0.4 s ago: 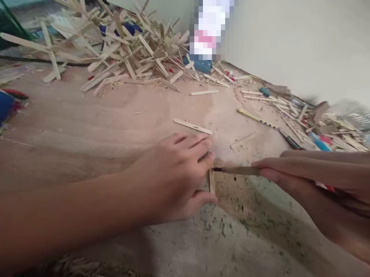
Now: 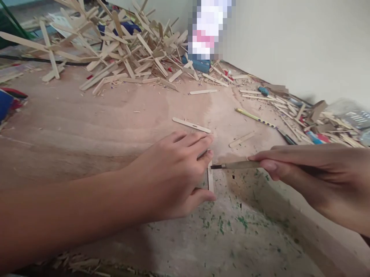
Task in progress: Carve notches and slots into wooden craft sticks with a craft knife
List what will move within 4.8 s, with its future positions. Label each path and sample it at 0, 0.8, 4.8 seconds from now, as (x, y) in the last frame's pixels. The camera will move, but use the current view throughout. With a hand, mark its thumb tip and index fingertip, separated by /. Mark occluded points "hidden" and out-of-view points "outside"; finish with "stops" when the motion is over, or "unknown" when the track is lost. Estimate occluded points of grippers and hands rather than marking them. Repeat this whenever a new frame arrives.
right hand: (259, 161)/(249, 169) (266, 160)/(259, 179) (264, 158)/(255, 167)

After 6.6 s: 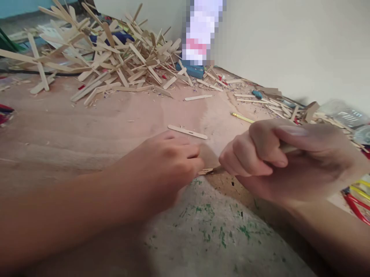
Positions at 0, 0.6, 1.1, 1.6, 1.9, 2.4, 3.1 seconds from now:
craft knife with a wrapped handle: (249, 158) (240, 158) (244, 166) (243, 176) (245, 166) (250, 168) (237, 158)

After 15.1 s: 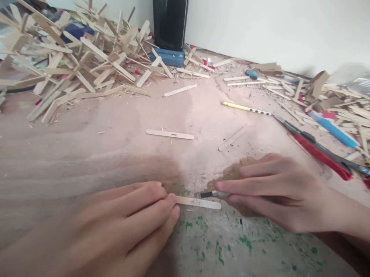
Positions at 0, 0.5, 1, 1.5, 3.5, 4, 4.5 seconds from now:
craft knife with a wrapped handle: (231, 194) (226, 197) (225, 197) (228, 199) hidden hidden (224, 200)
left hand: (151, 221)/(179, 217) (150, 219)/(186, 208) unknown
right hand: (228, 197)/(213, 197) (227, 202)/(208, 198) (223, 203)/(205, 200) (228, 201)/(212, 206) unknown

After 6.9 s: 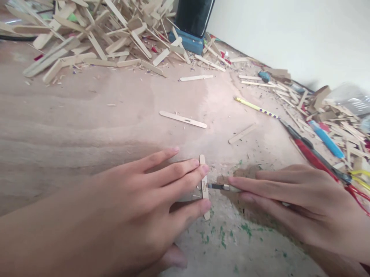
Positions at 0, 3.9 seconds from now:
craft knife with a wrapped handle: (240, 191) (239, 151)
wooden craft stick: (205, 187) (205, 161)
right hand: (242, 192)/(217, 189) (238, 151)/(221, 147)

